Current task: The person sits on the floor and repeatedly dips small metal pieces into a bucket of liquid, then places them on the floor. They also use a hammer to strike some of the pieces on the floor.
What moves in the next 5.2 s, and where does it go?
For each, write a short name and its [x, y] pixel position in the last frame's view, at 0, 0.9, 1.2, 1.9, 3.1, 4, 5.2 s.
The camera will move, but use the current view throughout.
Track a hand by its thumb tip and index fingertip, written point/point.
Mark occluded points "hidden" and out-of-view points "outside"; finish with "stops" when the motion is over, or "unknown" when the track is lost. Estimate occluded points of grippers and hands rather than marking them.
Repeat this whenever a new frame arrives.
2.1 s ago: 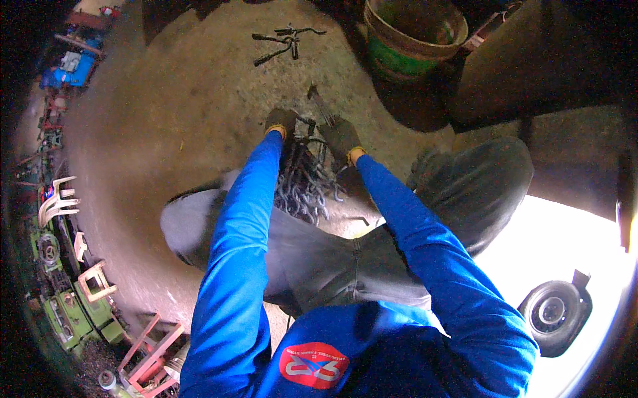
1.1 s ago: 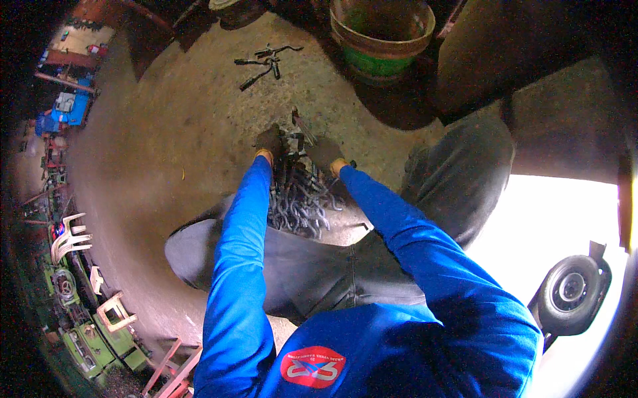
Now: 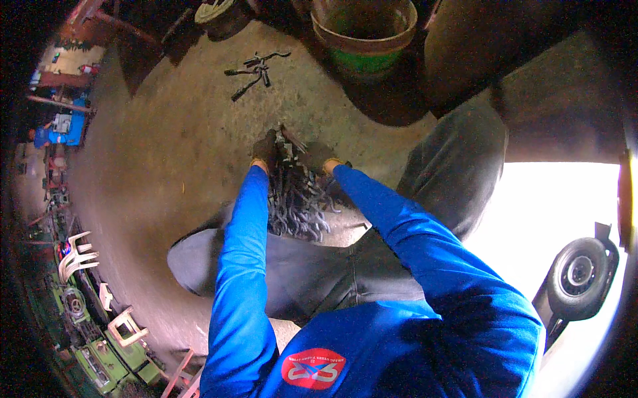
small metal hammer: [294, 139] [294, 138] [295, 138] [298, 135] [292, 125] [300, 125] [328, 113]
left hand: [283, 144]/[273, 129] [273, 140]/[267, 141] [273, 137]/[267, 135] [271, 145]/[267, 137] [268, 139]/[261, 139] [276, 142]/[270, 138] [276, 129]/[265, 130]
right hand: [295, 155]/[305, 148] [297, 154]/[307, 153] [297, 149]/[307, 148] [297, 152]/[306, 153] [291, 147]/[300, 149] [297, 150]/[304, 146] [332, 139]/[332, 130]

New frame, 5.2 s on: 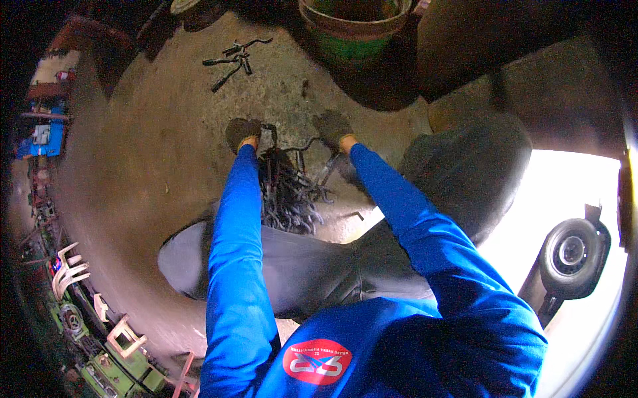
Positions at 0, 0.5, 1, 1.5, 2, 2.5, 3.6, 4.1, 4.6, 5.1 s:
small metal hammer: [313, 102] [391, 102] [393, 103] [401, 120] [377, 119] [381, 123] [387, 111] [412, 116] [407, 117] [367, 166]
bent metal rod with thick end: hidden hidden [336, 161] [328, 127] [338, 118] [338, 118] [338, 118] hidden hidden hidden
handful of bent metal rods: hidden hidden hidden hidden hidden [261, 191] [253, 133] [343, 104] stops
bent metal rod with thick end: hidden hidden hidden hidden hidden hidden [306, 113] [306, 113] [304, 99] [303, 69]
left hand: [260, 123]/[248, 125] [306, 150]/[297, 144] [319, 180]/[316, 178] [313, 144]/[302, 134] [287, 208]/[258, 206] [285, 205]/[260, 204] [246, 170]/[242, 166] [332, 119]/[321, 112] [319, 99]/[315, 97] [299, 86]/[293, 83]
right hand: [319, 129]/[318, 120] [374, 116]/[378, 117] [369, 119]/[373, 120] [373, 137]/[378, 132] [350, 152]/[354, 150] [351, 147]/[356, 147] [363, 117]/[366, 119] [389, 117]/[392, 120] [386, 126]/[386, 126] [335, 190]/[340, 190]

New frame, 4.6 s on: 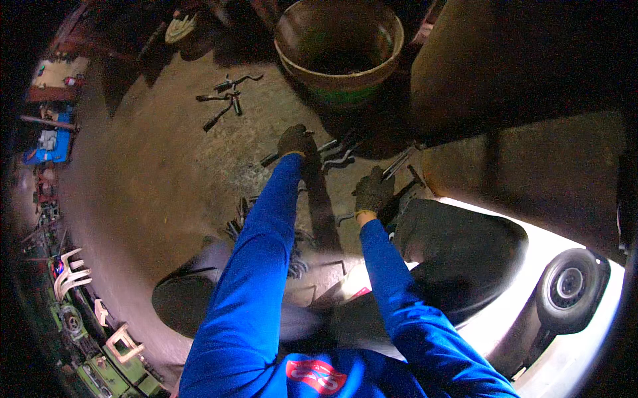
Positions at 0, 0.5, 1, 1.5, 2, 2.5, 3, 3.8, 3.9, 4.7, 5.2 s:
small metal hammer: [398, 162] [353, 213] [341, 170] [359, 182] [361, 149] [315, 207] [304, 224] [321, 226] [320, 226] [289, 224] [272, 217]
pile of bent metal rods: [264, 234] [264, 234] [264, 234] [264, 234] [264, 234] [264, 234] [264, 234] [276, 231] [275, 231] [244, 230] [202, 253]
bent metal rod with thick end: [284, 150] [284, 115] [297, 166] hidden hidden hidden hidden hidden hidden hidden hidden
bent metal rod with thick end: hidden hidden [361, 192] [361, 192] [344, 156] [336, 156] [336, 156] [336, 156] [336, 156] hidden hidden
left hand: [307, 139]/[303, 136] [287, 124]/[280, 120] [297, 161]/[292, 148] [259, 184]/[256, 170] [190, 250]/[184, 227] [180, 261]/[170, 242] [170, 280]/[166, 274] [315, 254]/[300, 255] [316, 255]/[301, 256] [277, 246]/[265, 245] [215, 262]/[212, 260]
right hand: [375, 171]/[376, 171] [319, 238]/[325, 237] [339, 176]/[339, 186] [350, 190]/[353, 191] [358, 152]/[362, 160] [321, 222]/[325, 220] [311, 238]/[313, 238] [326, 236]/[338, 228] [325, 236]/[337, 228] [295, 236]/[301, 226] [240, 244]/[236, 239]

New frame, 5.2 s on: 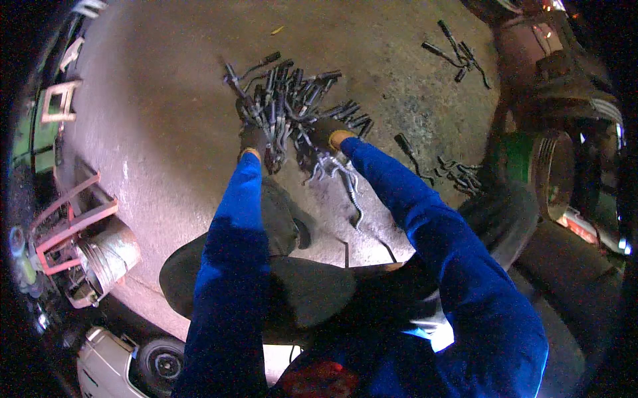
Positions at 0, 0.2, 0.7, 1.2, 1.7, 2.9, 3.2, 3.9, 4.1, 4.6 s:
small metal hammer: [384, 163] [386, 157] [394, 140] [430, 163] [415, 168] [423, 169] [410, 176] [416, 197] stops
pile of bent metal rods: [289, 107] [292, 116] [318, 142] [318, 142] [307, 131] [290, 114] stops
bent metal rod with thick end: [412, 157] [412, 157] [412, 157] [412, 157] [412, 157] [412, 157] [412, 157] [412, 157] [396, 158] [399, 126]
left hand: [266, 120]/[259, 114] [269, 132]/[260, 127] [365, 202]/[347, 204] [370, 192]/[365, 190] [271, 108]/[262, 102] [332, 154]/[326, 145] [314, 150]/[310, 146] [309, 156]/[305, 151] [314, 154]/[310, 149] [306, 160]/[295, 153]
right hand: [313, 137]/[312, 128] [339, 135]/[339, 132] [384, 148]/[396, 159] [420, 171]/[424, 182] [406, 175]/[408, 179] [415, 181]/[421, 176] [404, 190]/[409, 192] [383, 177]/[390, 174] [381, 186]/[385, 183] [425, 134]/[426, 131]

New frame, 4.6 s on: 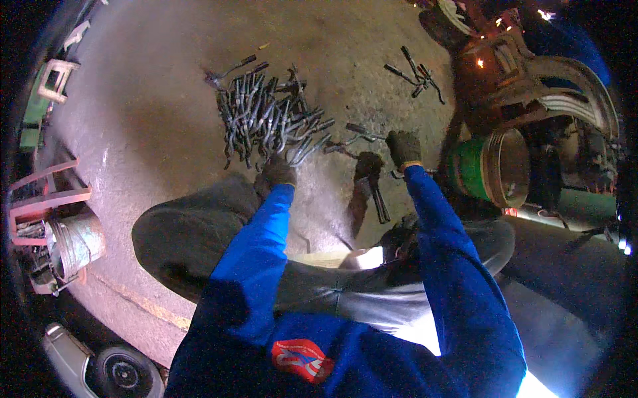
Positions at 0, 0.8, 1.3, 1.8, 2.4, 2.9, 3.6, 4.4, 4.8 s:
bent metal rod with thick end: [369, 133] [354, 143] [359, 154] [364, 131] [280, 39] [230, 143] hidden hidden hidden
bent metal rod with thick end: [342, 149] [351, 154] [364, 159] [388, 135] [330, 35] [227, 153] hidden hidden hidden
bent metal rod with thick end: hidden hidden hidden hidden hidden hidden [208, 162] [232, 164] [232, 159]
left hand: [282, 161]/[272, 154] [305, 168]/[293, 156] [308, 154]/[307, 156] [283, 142]/[281, 139] [264, 136]/[253, 126] [187, 123]/[189, 110] [206, 94]/[191, 91] [210, 89]/[194, 76] [203, 88]/[198, 80]
right hand: [391, 143]/[393, 141] [373, 159]/[380, 155] [372, 182]/[372, 169] [361, 160]/[366, 148] [298, 69]/[310, 75] [315, 135]/[320, 131] [330, 78]/[332, 72] [276, 174]/[275, 170] [282, 179]/[282, 167]

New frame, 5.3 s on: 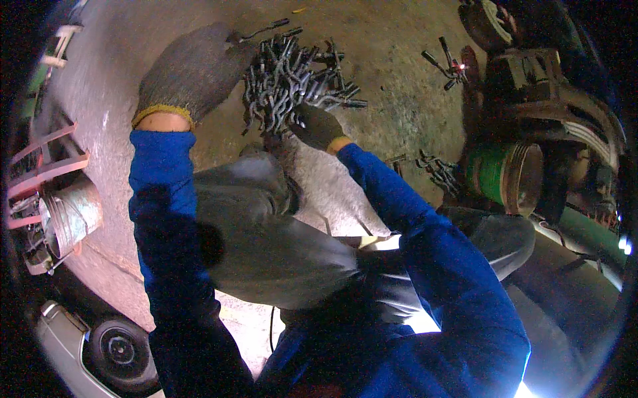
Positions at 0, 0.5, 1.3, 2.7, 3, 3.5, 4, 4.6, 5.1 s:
bent metal rod with thick end: [336, 62] [336, 62] [326, 37] hidden hidden hidden hidden hidden hidden
short dark metal rod: [237, 43] [237, 43] [237, 43] [238, 40] [229, 43] [267, 28] hidden hidden hidden
bent metal rod with thick end: [265, 29] [265, 29] [265, 29] [265, 29] [265, 29] [265, 29] [265, 29] [283, 29] [312, 16]
left hand: [246, 53]/[232, 46] [245, 66]/[239, 55] [242, 54]/[237, 45] [202, 68]/[197, 59] [205, 68]/[199, 64] [207, 50]/[203, 49] [192, 57]/[193, 50] [197, 80]/[194, 62] [216, 41]/[212, 32]
right hand: [291, 125]/[297, 109] [349, 51]/[355, 51] [333, 72]/[329, 59] [257, 62]/[261, 62] [253, 53]/[259, 53] [280, 38]/[286, 33] [300, 47]/[300, 40] [270, 46]/[272, 43] [321, 30]/[331, 23]

